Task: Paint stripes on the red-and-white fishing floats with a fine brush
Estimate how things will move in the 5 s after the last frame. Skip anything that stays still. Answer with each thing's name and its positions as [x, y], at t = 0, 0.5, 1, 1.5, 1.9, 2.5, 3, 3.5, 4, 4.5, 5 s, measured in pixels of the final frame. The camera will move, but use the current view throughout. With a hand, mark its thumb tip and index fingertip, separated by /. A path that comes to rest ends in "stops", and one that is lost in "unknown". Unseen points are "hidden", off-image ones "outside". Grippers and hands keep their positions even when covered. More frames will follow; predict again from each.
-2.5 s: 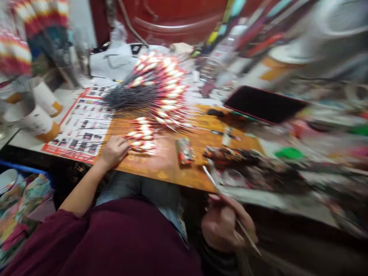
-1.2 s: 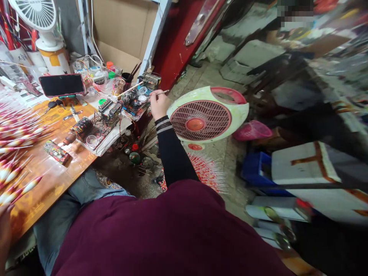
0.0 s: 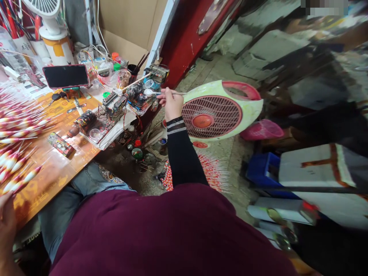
fine paint brush: [167, 93] [170, 106] [84, 169] [81, 170] [82, 170] [81, 169] [83, 170] [86, 173] [86, 174] [88, 173] [83, 171]
small bunch of red-and-white fishing floats: hidden [43, 171] [47, 162] [52, 159] [53, 159] [53, 159] [53, 159] [22, 189] [26, 190] [48, 160] [51, 158]
right hand: [168, 83]/[160, 91] [174, 103]/[166, 102] [90, 173]/[81, 173] [84, 176]/[74, 170] [83, 175]/[74, 170] [83, 175]/[74, 171] [85, 174]/[76, 171] [88, 176]/[79, 175] [87, 175]/[78, 176] [87, 174]/[79, 174] [86, 174]/[76, 172]

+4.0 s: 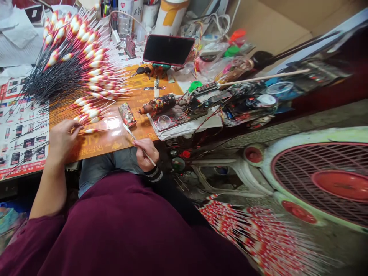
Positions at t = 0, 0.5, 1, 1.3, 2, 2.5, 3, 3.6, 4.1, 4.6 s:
fine paint brush: [139, 145] [139, 145] [137, 141] stops
small bunch of red-and-white fishing floats: [89, 131] [112, 117] [114, 117] [115, 117] [115, 115] [113, 117] [113, 116] stops
left hand: [81, 127]/[81, 127] [96, 126]/[95, 127] [99, 126]/[97, 128] [97, 125]/[96, 128] [101, 125]/[99, 128] [97, 126]/[95, 128] [97, 126]/[96, 128] [98, 125]/[97, 127] stops
right hand: [139, 147]/[133, 143] [137, 146]/[132, 142] [138, 145]/[133, 139] [138, 146]/[134, 139] [136, 146]/[131, 138] stops

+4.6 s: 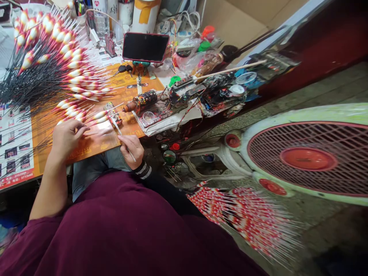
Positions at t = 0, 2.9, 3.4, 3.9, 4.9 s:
fine paint brush: [123, 140] [281, 84] [286, 108] [132, 139] [123, 140]
small bunch of red-and-white fishing floats: [101, 117] hidden [77, 125] [91, 120] [92, 119]
right hand: [122, 145]/[116, 137] [299, 68]/[269, 81] [302, 94]/[275, 101] [134, 146]/[127, 141] [123, 146]/[117, 138]

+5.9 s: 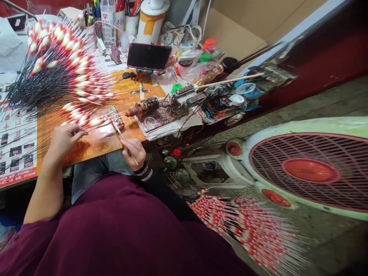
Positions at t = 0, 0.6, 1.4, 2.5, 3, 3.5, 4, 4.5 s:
small bunch of red-and-white fishing floats: [96, 121] [97, 121] [76, 123] [83, 125] [95, 121] stops
left hand: [84, 132]/[84, 135] [86, 132]/[85, 134] [60, 135]/[61, 138] [75, 135]/[72, 137] [85, 132]/[83, 133] [87, 131]/[85, 133] stops

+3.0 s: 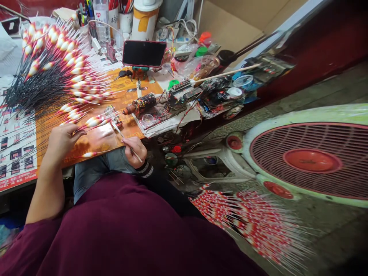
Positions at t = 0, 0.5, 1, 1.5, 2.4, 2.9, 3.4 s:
fine paint brush: [127, 142] [125, 140] [124, 139] [124, 139] [123, 139] [127, 141] [169, 142]
small bunch of red-and-white fishing floats: [93, 121] [96, 120] [96, 120] [96, 120] [96, 120] [97, 119] [84, 168]
left hand: [83, 133]/[82, 134] [85, 132]/[84, 134] [86, 131]/[84, 134] [86, 131]/[84, 134] [87, 131]/[85, 133] [85, 130]/[82, 134] [68, 178]/[69, 177]
right hand: [127, 146]/[121, 139] [122, 146]/[119, 138] [123, 146]/[117, 138] [124, 146]/[118, 138] [123, 146]/[117, 138] [128, 145]/[122, 140] [171, 149]/[165, 138]

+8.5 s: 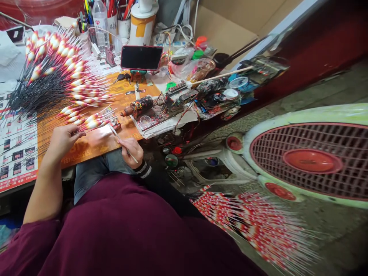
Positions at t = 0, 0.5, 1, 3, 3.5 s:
fine paint brush: [124, 144] [122, 143] [122, 142] [128, 151] [128, 151]
right hand: [123, 149]/[117, 142] [121, 148]/[115, 141] [121, 147]/[115, 140] [126, 152]/[122, 150] [127, 152]/[121, 150]

